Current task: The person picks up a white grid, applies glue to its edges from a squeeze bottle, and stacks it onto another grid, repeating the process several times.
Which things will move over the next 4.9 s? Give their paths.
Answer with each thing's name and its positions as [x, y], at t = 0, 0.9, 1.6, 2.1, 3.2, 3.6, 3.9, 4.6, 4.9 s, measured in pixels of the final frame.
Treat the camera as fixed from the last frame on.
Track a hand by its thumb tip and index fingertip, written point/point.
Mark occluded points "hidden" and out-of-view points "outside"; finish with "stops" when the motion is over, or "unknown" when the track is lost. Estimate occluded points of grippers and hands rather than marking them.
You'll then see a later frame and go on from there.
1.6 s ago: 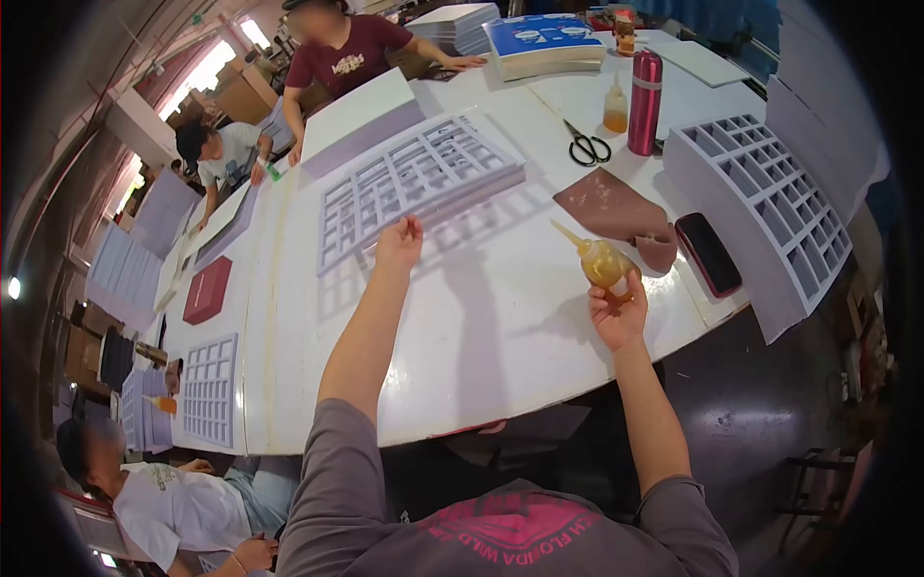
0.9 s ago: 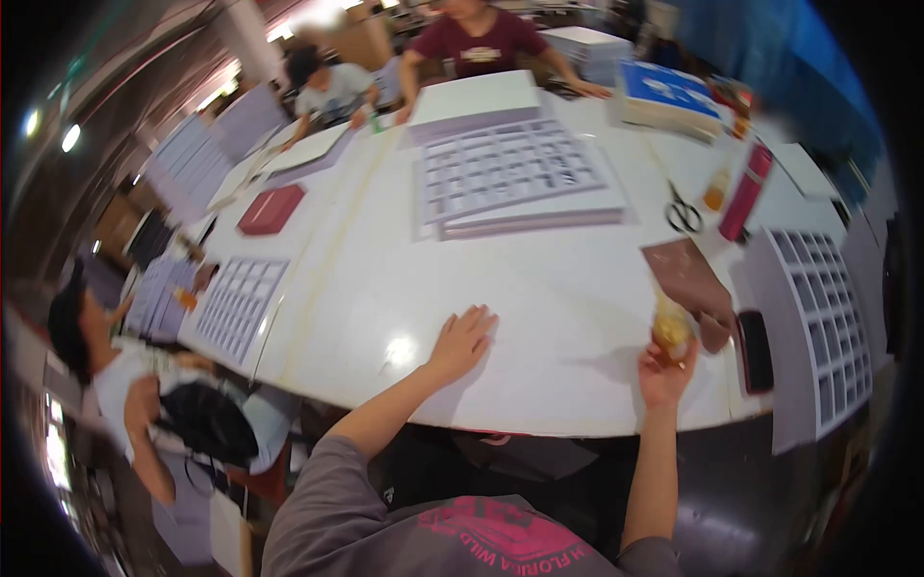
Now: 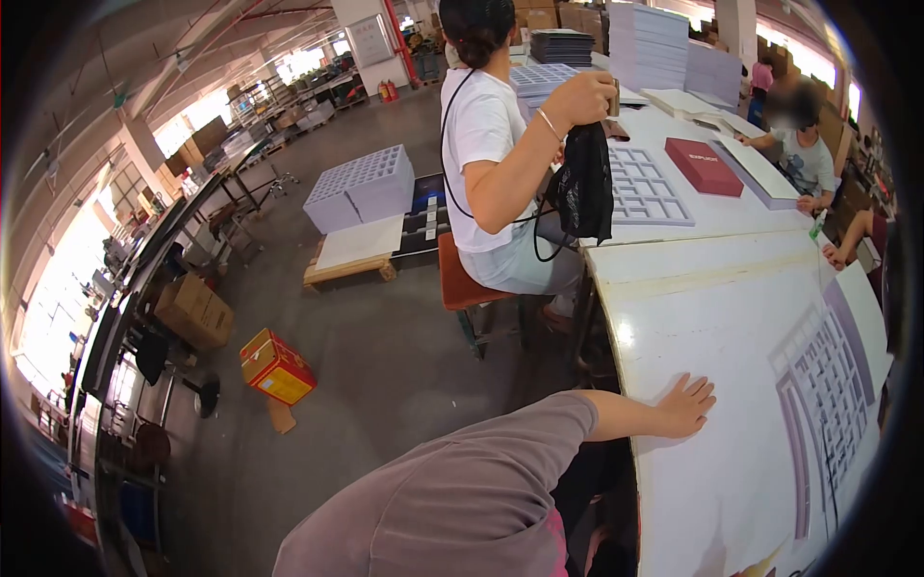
glue squeeze bottle: [756, 570] [763, 550] [767, 545] [766, 545] [764, 541] stops
right hand: outside/[759, 568] [764, 571]/[771, 541] [762, 572]/[768, 541] [765, 568]/[772, 536] stops

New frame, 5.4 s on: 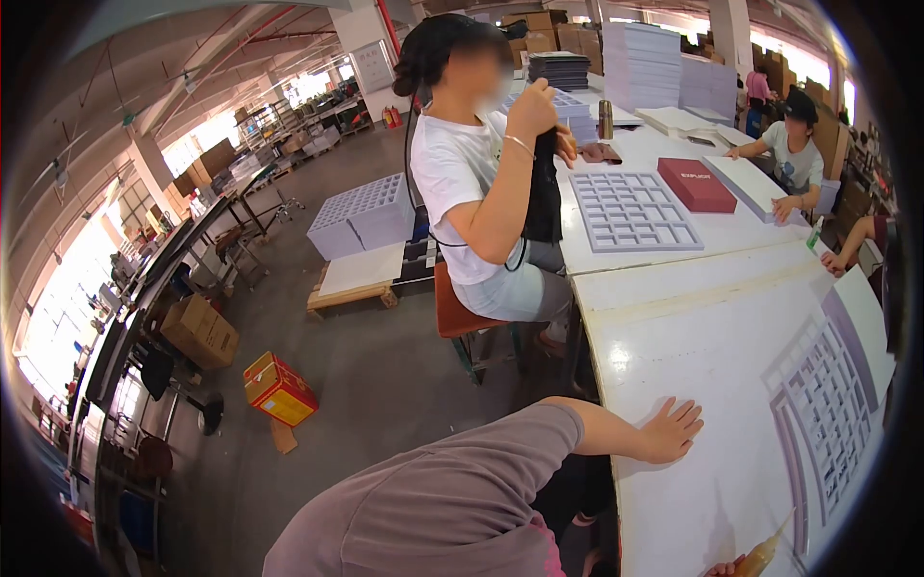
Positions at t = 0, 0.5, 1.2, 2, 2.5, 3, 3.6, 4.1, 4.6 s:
glue squeeze bottle: [758, 557] [756, 559] [752, 563] [753, 564] [753, 574] [749, 575] outside [760, 566] [758, 568]

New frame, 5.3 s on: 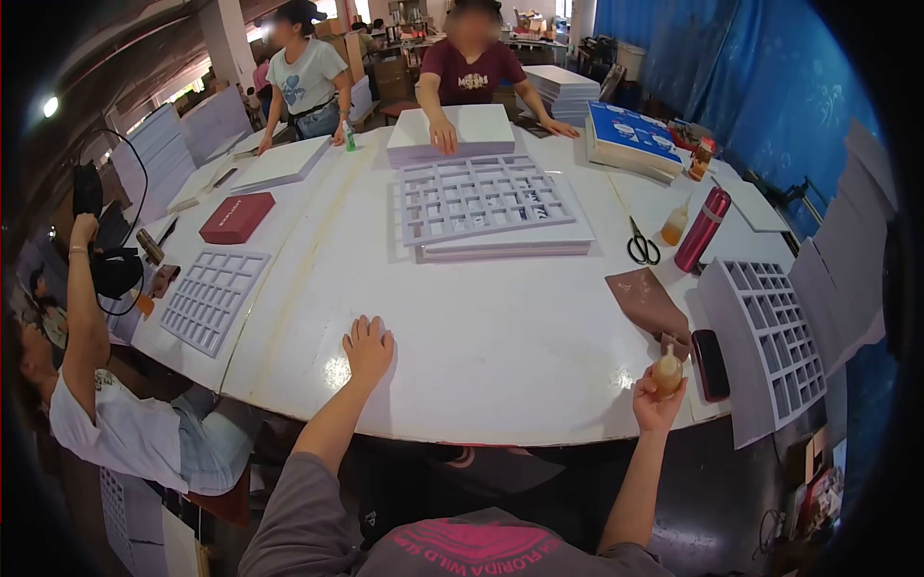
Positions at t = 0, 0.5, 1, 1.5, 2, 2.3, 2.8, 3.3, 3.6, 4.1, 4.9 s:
right hand: [688, 377]/[669, 363] [647, 362]/[611, 340] [597, 97]/[558, 43] [644, 312]/[647, 302] [835, 461]/[850, 345] [855, 392]/[865, 300] unknown

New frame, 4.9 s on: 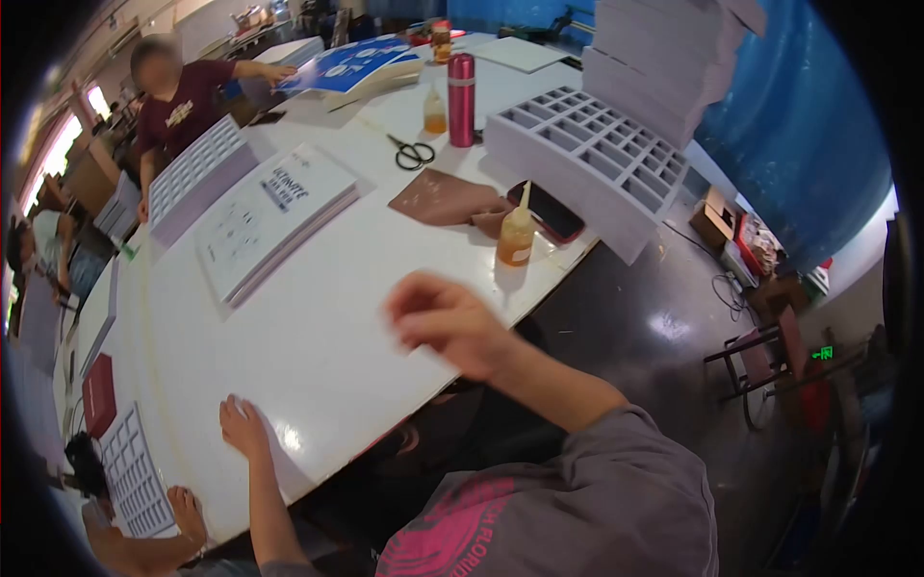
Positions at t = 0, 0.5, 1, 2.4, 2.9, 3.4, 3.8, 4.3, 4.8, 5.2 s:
stack of white grids: [595, 149] [598, 144] [593, 153] [300, 262] [275, 432] [311, 472] [276, 447] [225, 335] [275, 378] [311, 382]
left hand: [243, 404]/[229, 398] [245, 406]/[231, 398] [247, 409]/[232, 401] [199, 505]/[179, 500] unknown
right hand: [421, 328]/[410, 304] [657, 201]/[655, 214] [658, 192]/[650, 219] [481, 284]/[487, 209] [441, 404]/[404, 348] [479, 311]/[463, 318] [448, 213]/[404, 224] [340, 185]/[317, 204] [394, 222]/[386, 213] [404, 236]/[395, 257]

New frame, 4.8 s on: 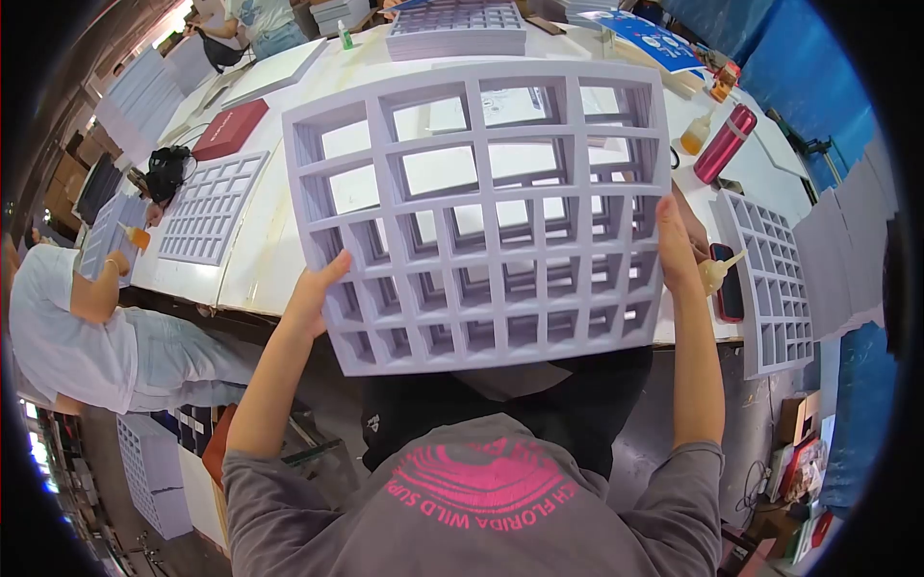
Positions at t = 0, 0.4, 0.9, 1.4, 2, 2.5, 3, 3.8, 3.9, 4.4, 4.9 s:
glue squeeze bottle: [712, 276] [712, 276] [705, 271] [715, 288] [737, 290] [641, 246] [622, 263] [619, 277] [609, 277] [623, 270] [620, 180]
stack of white grids: [484, 224] [495, 257] [487, 260] [490, 258] [458, 252] stops
white grid: hidden hidden hidden hidden [482, 273] [506, 283] stops
left hand: [345, 253]/[351, 241] [361, 248]/[362, 247] [379, 288]/[369, 255] [378, 287]/[372, 255] [423, 346]/[423, 320] [399, 500]/[454, 446] unknown
right hand: [667, 196]/[650, 182] [646, 210]/[619, 218] [712, 274]/[703, 254] [723, 296]/[707, 262] [758, 327]/[739, 289] [684, 270]/[674, 234] [664, 285]/[645, 259] [657, 289]/[636, 271] [647, 289]/[628, 270] [651, 290]/[639, 266] [629, 191]/[649, 175]

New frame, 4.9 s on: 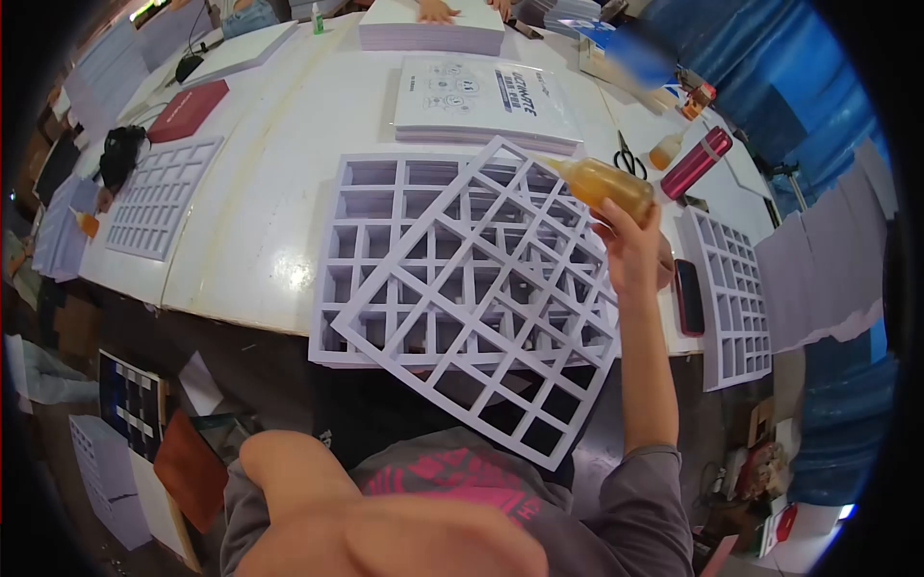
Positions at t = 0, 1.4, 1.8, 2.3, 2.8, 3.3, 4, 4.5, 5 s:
glue squeeze bottle: [606, 189] [560, 155] [565, 157] [529, 200] [450, 293] [619, 214] [601, 243] [509, 320] [642, 267]
white grid: [491, 288] [475, 293] [489, 278] [480, 284] [469, 281] [481, 275] [486, 272] [481, 281] [482, 260]
left hand: outside [440, 401]/[457, 402] [456, 417]/[469, 413] [461, 420]/[473, 415] [475, 432]/[485, 426] [420, 394]/[437, 390] [457, 424]/[470, 409] [460, 424]/[471, 409] [423, 388]/[438, 381]
right hand: [613, 201]/[630, 186] [564, 151]/[578, 157] [574, 151]/[582, 161] [542, 194]/[545, 195] [461, 296]/[472, 278] [637, 213]/[629, 214] [616, 243]/[613, 243] [520, 328]/[529, 310] [661, 272]/[654, 266]

